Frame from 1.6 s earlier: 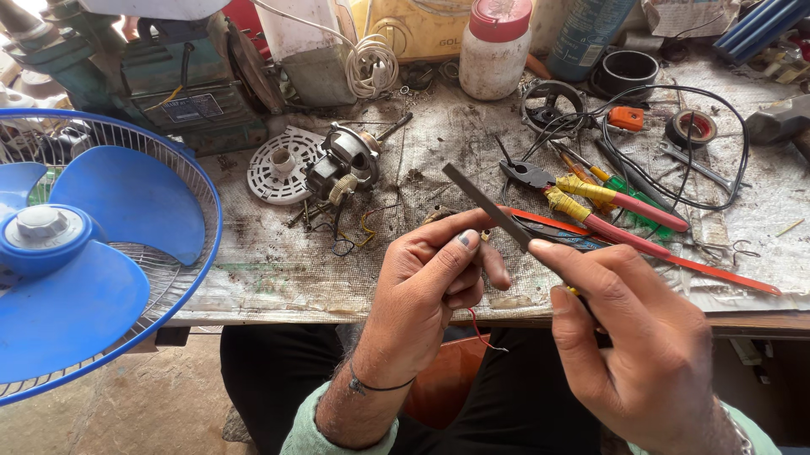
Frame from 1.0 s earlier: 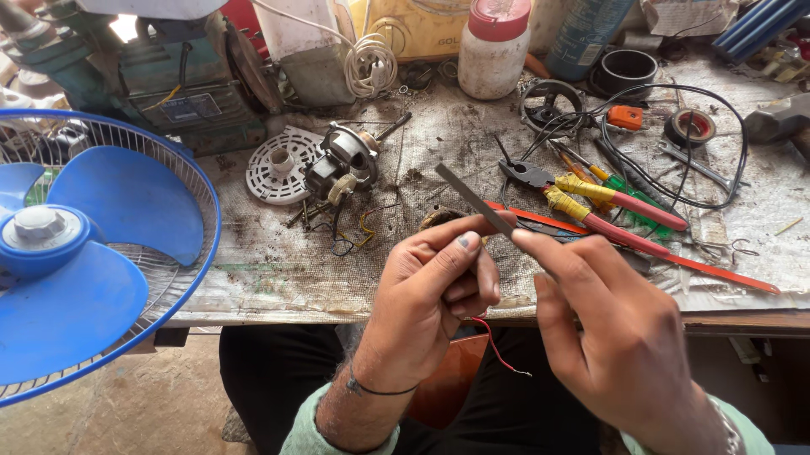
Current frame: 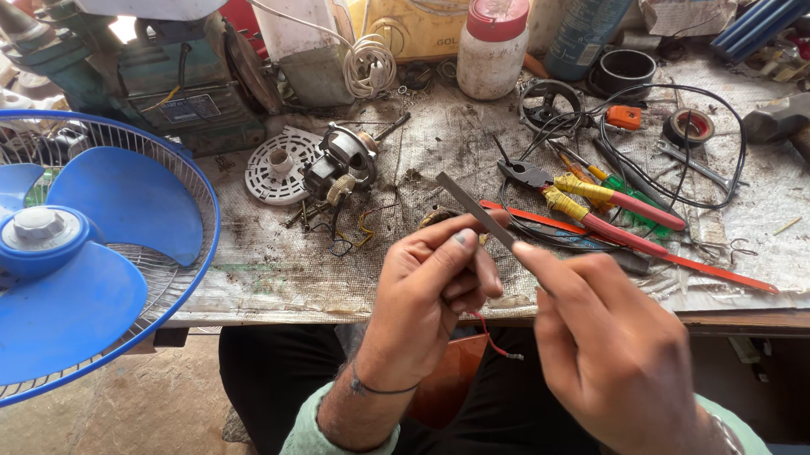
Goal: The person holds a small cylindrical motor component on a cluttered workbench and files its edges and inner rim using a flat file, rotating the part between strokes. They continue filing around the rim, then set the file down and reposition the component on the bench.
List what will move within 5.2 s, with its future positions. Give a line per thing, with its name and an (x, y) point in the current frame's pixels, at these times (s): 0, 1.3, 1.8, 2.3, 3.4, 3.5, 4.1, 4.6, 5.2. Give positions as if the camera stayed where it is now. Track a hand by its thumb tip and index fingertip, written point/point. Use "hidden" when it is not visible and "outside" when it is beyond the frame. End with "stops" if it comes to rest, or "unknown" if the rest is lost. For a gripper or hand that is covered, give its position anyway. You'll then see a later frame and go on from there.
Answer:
flat metal file: (502, 235) (549, 170) (505, 194) (490, 206) (512, 234) (508, 240) (484, 259) stops
rusty cylindrical motor stator: (439, 217) (439, 217) (439, 217) (454, 247) (448, 238) stops
short red wire: (487, 334) hidden hidden (342, 231) stops
left hand: (468, 236)/(502, 219) (396, 176)/(373, 125) (422, 220)/(414, 154) (461, 318)/(473, 206) (478, 260)/(472, 242) (475, 261)/(471, 246) (471, 262)/(466, 255) stops
right hand: (545, 288)/(527, 239) (580, 246)/(558, 213) (513, 263)/(500, 235) (480, 274)/(488, 246) (526, 268)/(530, 217) (526, 273)/(524, 224) (505, 282)/(490, 250) (504, 283)/(488, 254) (502, 286)/(487, 258)

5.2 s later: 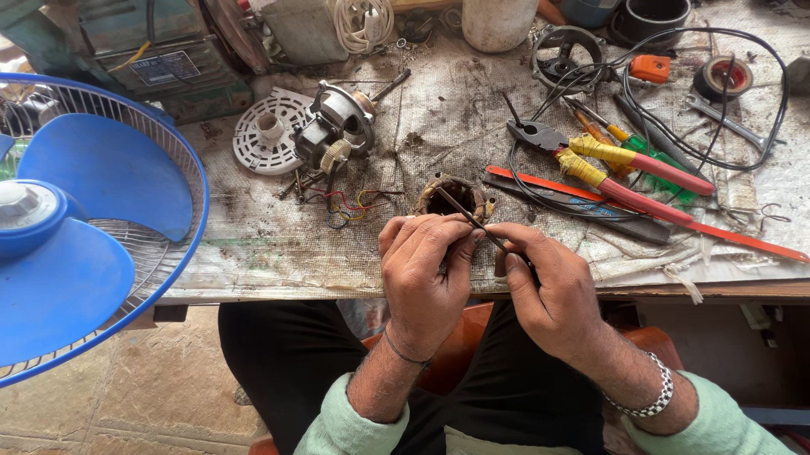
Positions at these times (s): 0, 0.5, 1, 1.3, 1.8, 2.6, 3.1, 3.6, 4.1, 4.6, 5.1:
flat metal file: (490, 235) (490, 237) (489, 237) (491, 240) (489, 239) (508, 229) (521, 227) (516, 219) (604, 247) (535, 245) (481, 252)
left hand: (474, 230)/(469, 230) (476, 231)/(470, 232) (476, 231)/(468, 233) (473, 229)/(465, 231) (474, 232)/(466, 234) (482, 242)/(464, 219) (458, 261)/(396, 253) (508, 307)/(443, 259) (440, 252)/(395, 220) (399, 242)/(403, 228) (402, 271)/(398, 242)
right hand: (509, 257)/(493, 228) (514, 260)/(496, 230) (514, 260)/(496, 229) (515, 263)/(496, 234) (513, 260)/(495, 230) (526, 254)/(511, 219) (529, 249)/(524, 211) (512, 242)/(502, 191) (536, 255)/(546, 212) (524, 250)/(534, 214) (513, 270)/(503, 254)

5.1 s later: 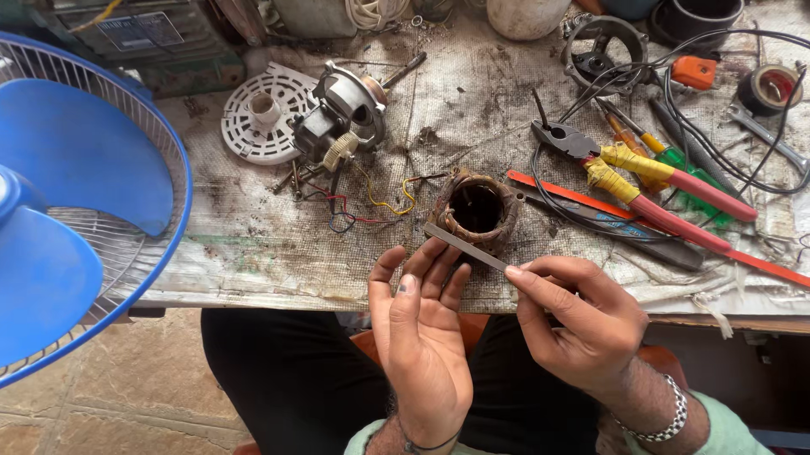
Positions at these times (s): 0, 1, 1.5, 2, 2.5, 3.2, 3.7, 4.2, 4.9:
flat metal file: (491, 262) (473, 256) (475, 265) (479, 255) (464, 246) stops
left hand: (406, 280)/(402, 245) (406, 276)/(400, 256) (396, 278)/(394, 260) (410, 273)/(406, 256) stops
right hand: (524, 282)/(516, 267) (503, 286)/(490, 264) (510, 296)/(496, 273) (512, 282)/(500, 261) (496, 277)/(484, 254) (502, 266)/(488, 243) (498, 276)/(485, 252) (513, 274)/(500, 252) (502, 274)/(486, 250)

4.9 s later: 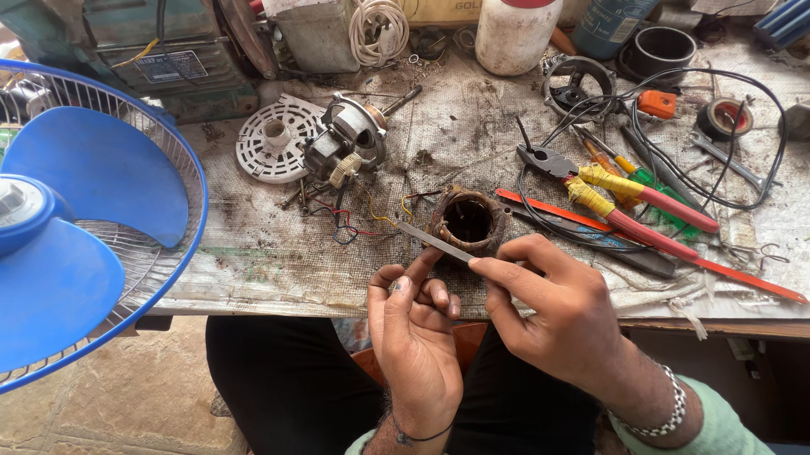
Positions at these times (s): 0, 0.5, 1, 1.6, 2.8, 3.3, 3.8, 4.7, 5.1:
flat metal file: (461, 255) (451, 274) (456, 251) (455, 249) (477, 266) (475, 266) (502, 244) (490, 252) (493, 253)
right hand: (494, 285)/(478, 261) (486, 303)/(470, 280) (486, 279)/(470, 258) (483, 275)/(468, 254) (510, 294)/(497, 273) (508, 298)/(495, 276) (552, 268)/(540, 245) (528, 269)/(521, 248) (531, 271)/(527, 252)

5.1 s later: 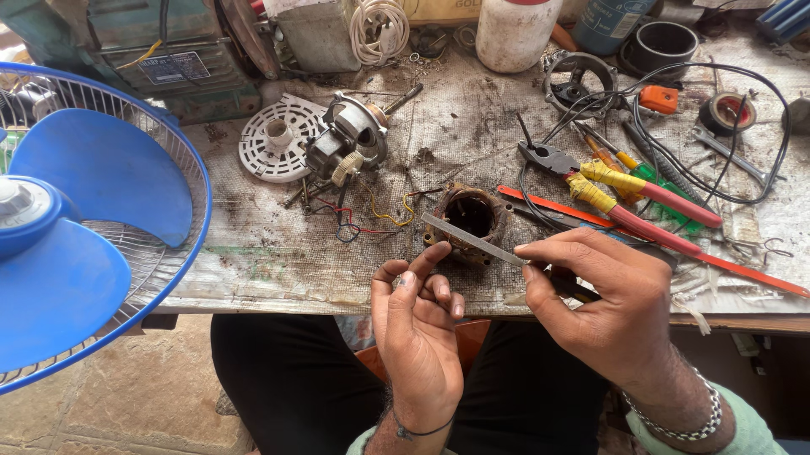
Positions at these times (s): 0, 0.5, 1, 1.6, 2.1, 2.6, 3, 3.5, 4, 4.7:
flat metal file: (495, 250) (494, 247) (483, 256) (483, 257) (480, 255) (472, 266) (479, 255) (470, 255) (465, 259) (475, 257)
right hand: (533, 268)/(529, 249) (533, 265)/(525, 245) (514, 278)/(506, 256) (515, 279)/(504, 258) (511, 277)/(503, 255) (506, 291)/(497, 265) (511, 282)/(496, 253) (494, 286)/(480, 255) (490, 291)/(474, 258) (503, 289)/(486, 258)

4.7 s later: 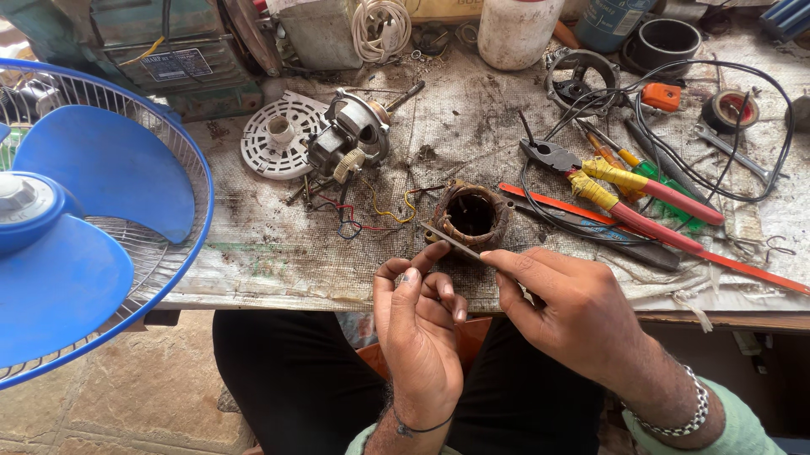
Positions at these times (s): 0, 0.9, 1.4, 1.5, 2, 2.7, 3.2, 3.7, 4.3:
flat metal file: (476, 254) (475, 259) (472, 261) (469, 268) (479, 257) (474, 261) (479, 269) (498, 262) (488, 256)
left hand: (410, 273)/(410, 263) (409, 272)/(409, 262) (408, 272)/(408, 262) (404, 273)/(406, 266) (411, 273)/(411, 263) (406, 271)/(406, 266) (403, 273)/(403, 266) (407, 276)/(403, 262) (459, 285)/(423, 247)
right hand: (504, 287)/(488, 255) (501, 288)/(486, 258) (500, 294)/(483, 262) (497, 299)/(481, 267) (505, 287)/(491, 258) (500, 292)/(485, 262) (507, 296)/(493, 269) (525, 288)/(512, 265) (507, 273)/(496, 252)

